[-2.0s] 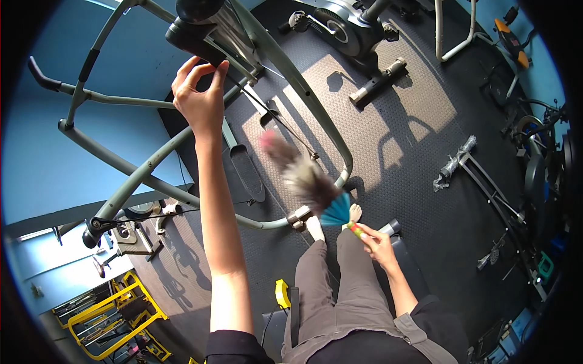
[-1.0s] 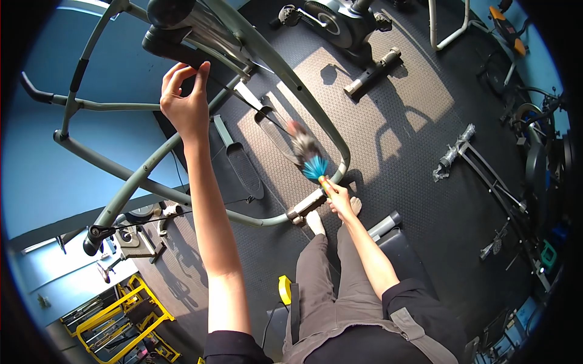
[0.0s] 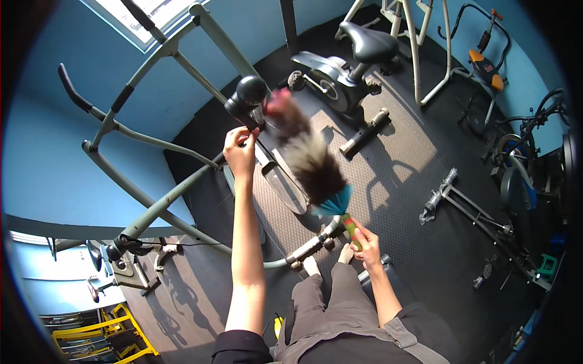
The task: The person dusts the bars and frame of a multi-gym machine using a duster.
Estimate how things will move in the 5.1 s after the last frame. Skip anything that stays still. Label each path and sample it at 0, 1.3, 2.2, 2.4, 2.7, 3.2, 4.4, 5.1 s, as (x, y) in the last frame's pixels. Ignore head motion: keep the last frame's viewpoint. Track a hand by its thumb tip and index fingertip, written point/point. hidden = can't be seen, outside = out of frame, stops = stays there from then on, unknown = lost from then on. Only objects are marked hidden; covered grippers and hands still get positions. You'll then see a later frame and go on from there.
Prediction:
feather duster: (314, 164) (288, 125) (304, 82) (299, 65) (294, 47) (244, 38) (234, 77) (272, 86)
left hand: (257, 130)/(247, 129) (259, 74)/(253, 70) (258, 71)/(250, 65) (257, 71)/(251, 65) (254, 74)/(246, 69) (247, 76)/(237, 72) (244, 68)/(236, 77) (253, 63)/(241, 68)
right hand: (355, 229)/(350, 218) (365, 152)/(353, 148) (348, 82)/(342, 82) (350, 58)/(341, 58) (375, 14)/(362, 16) outside/(267, 4) (234, 52)/(235, 53) (345, 77)/(334, 82)

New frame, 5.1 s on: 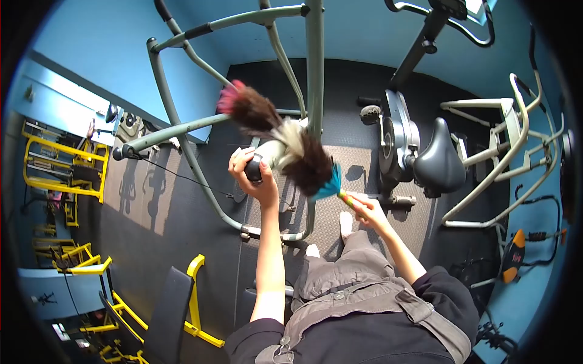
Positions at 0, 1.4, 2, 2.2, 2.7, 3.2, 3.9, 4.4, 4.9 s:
feather duster: (296, 153) (305, 204) (307, 197) (332, 168) (369, 134) (344, 117) (332, 114) (331, 128) (320, 130)
left hand: (262, 159)/(251, 156) (268, 187)/(253, 170) (269, 177)/(260, 165) (268, 172)/(260, 161) (267, 161)/(254, 151) (338, 157)/(315, 151) (320, 134)/(300, 131) (320, 134)/(297, 132) (316, 139)/(298, 137)
right hand: (353, 203)/(347, 192) (361, 237)/(362, 221) (360, 227)/(358, 212) (365, 200)/(365, 190) (394, 176)/(390, 172) (357, 136)/(356, 138) (346, 132)/(344, 133) (355, 146)/(352, 150) (347, 154)/(344, 156)

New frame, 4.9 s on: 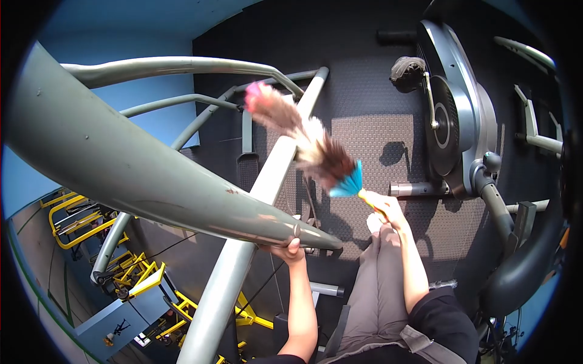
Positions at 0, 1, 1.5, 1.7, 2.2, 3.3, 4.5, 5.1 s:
feather duster: (314, 150) (322, 169) (321, 193) (328, 160) (325, 109) (340, 82) (353, 226) (349, 226)
left hand: (290, 237)/(259, 220) (291, 238)/(255, 222) (292, 236)/(248, 224) (293, 236)/(249, 223) (292, 235)/(250, 224) (293, 237)/(262, 218) (297, 221)/(304, 215) (299, 222)/(306, 214)
right hand: (373, 200)/(367, 196) (377, 226)/(372, 220) (383, 231)/(379, 225) (382, 201)/(377, 195) (359, 129)/(360, 124) (352, 113)/(354, 106) (410, 257)/(410, 246) (406, 260)/(405, 250)

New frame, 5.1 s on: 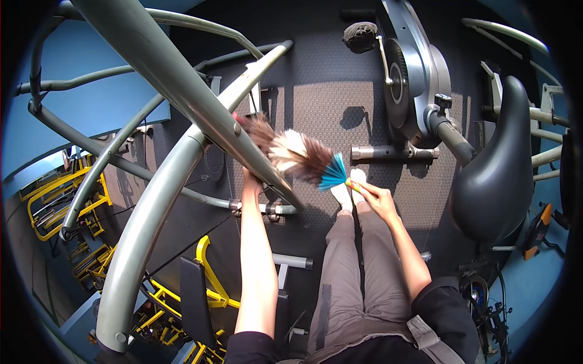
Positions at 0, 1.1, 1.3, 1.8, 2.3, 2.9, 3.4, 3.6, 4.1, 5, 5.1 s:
feather duster: (299, 156) (292, 127) (300, 190) (303, 216) (294, 204) (292, 216) (313, 232) (299, 214) (310, 247) (311, 238) (310, 234)
left hand: (252, 155)/(259, 150) (251, 155)/(260, 154) (248, 156)/(259, 152) (279, 181)/(260, 172) (281, 181)/(258, 175) (282, 180)/(257, 172) (285, 184)/(260, 175) (285, 184)/(260, 175) (285, 185)/(260, 174) (283, 181)/(257, 170) (282, 180)/(256, 170)
right hand: (362, 192)/(360, 182) (352, 170)/(350, 155) (354, 218)/(351, 208) (332, 260)/(331, 251) (313, 263)/(313, 251) (306, 267)/(306, 255) (315, 260)/(315, 253) (308, 260)/(309, 249) (316, 269)/(315, 264) (328, 257)/(327, 252) (334, 253)/(331, 248)

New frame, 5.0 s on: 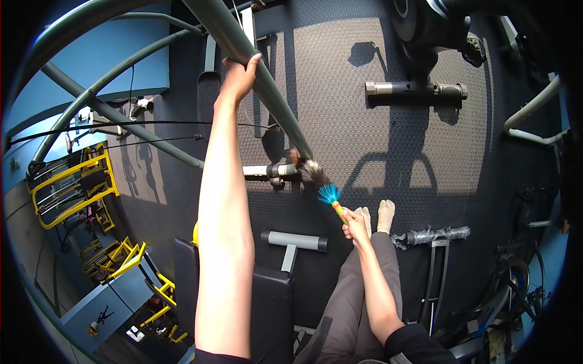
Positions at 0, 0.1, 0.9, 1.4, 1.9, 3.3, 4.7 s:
feather duster: (318, 180) (314, 168) (309, 152) (318, 171) (376, 194) hidden hidden
right hand: (345, 209)/(342, 204) (353, 198)/(349, 193) (364, 185)/(361, 178) (358, 203)/(360, 197) (457, 311)/(463, 285) unknown

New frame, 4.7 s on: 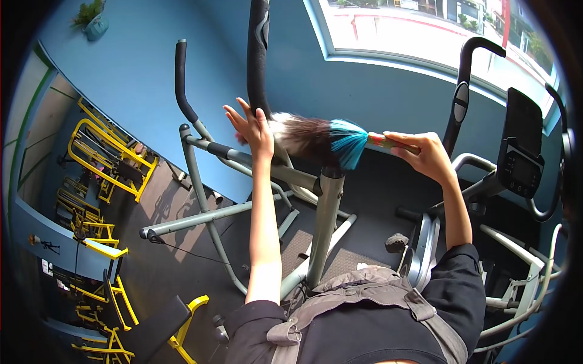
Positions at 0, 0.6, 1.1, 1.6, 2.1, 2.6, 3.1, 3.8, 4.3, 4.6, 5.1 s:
feather duster: (310, 138) (323, 135) (327, 155) (346, 177) (350, 173) (366, 167) (362, 167) (351, 163) (365, 172) (337, 168) (352, 170)
gray swing handlebar with black foam grip: (279, 151) (281, 154) (287, 154) (294, 154) (298, 146) (297, 139) (291, 134) (288, 126) (290, 129) (291, 130) (294, 131)
left hand: (260, 111)/(238, 99) (266, 99)/(259, 98) (268, 91)/(263, 91) (256, 99)/(251, 98) (248, 110)/(239, 107) (241, 120)/(232, 118) (239, 121)/(230, 116) (243, 115)/(233, 112) (244, 113)/(233, 108) (244, 113)/(234, 108) (250, 108)/(240, 105)
right hand: (396, 145)/(390, 129) (398, 149)/(392, 136) (390, 178)/(386, 165) (388, 205)/(387, 195) (384, 211)/(385, 202) (380, 201)/(382, 197) (382, 201)/(383, 197) (380, 203)/(379, 198) (372, 192)/(373, 195) (367, 190)/(367, 189) (371, 184)/(373, 183)

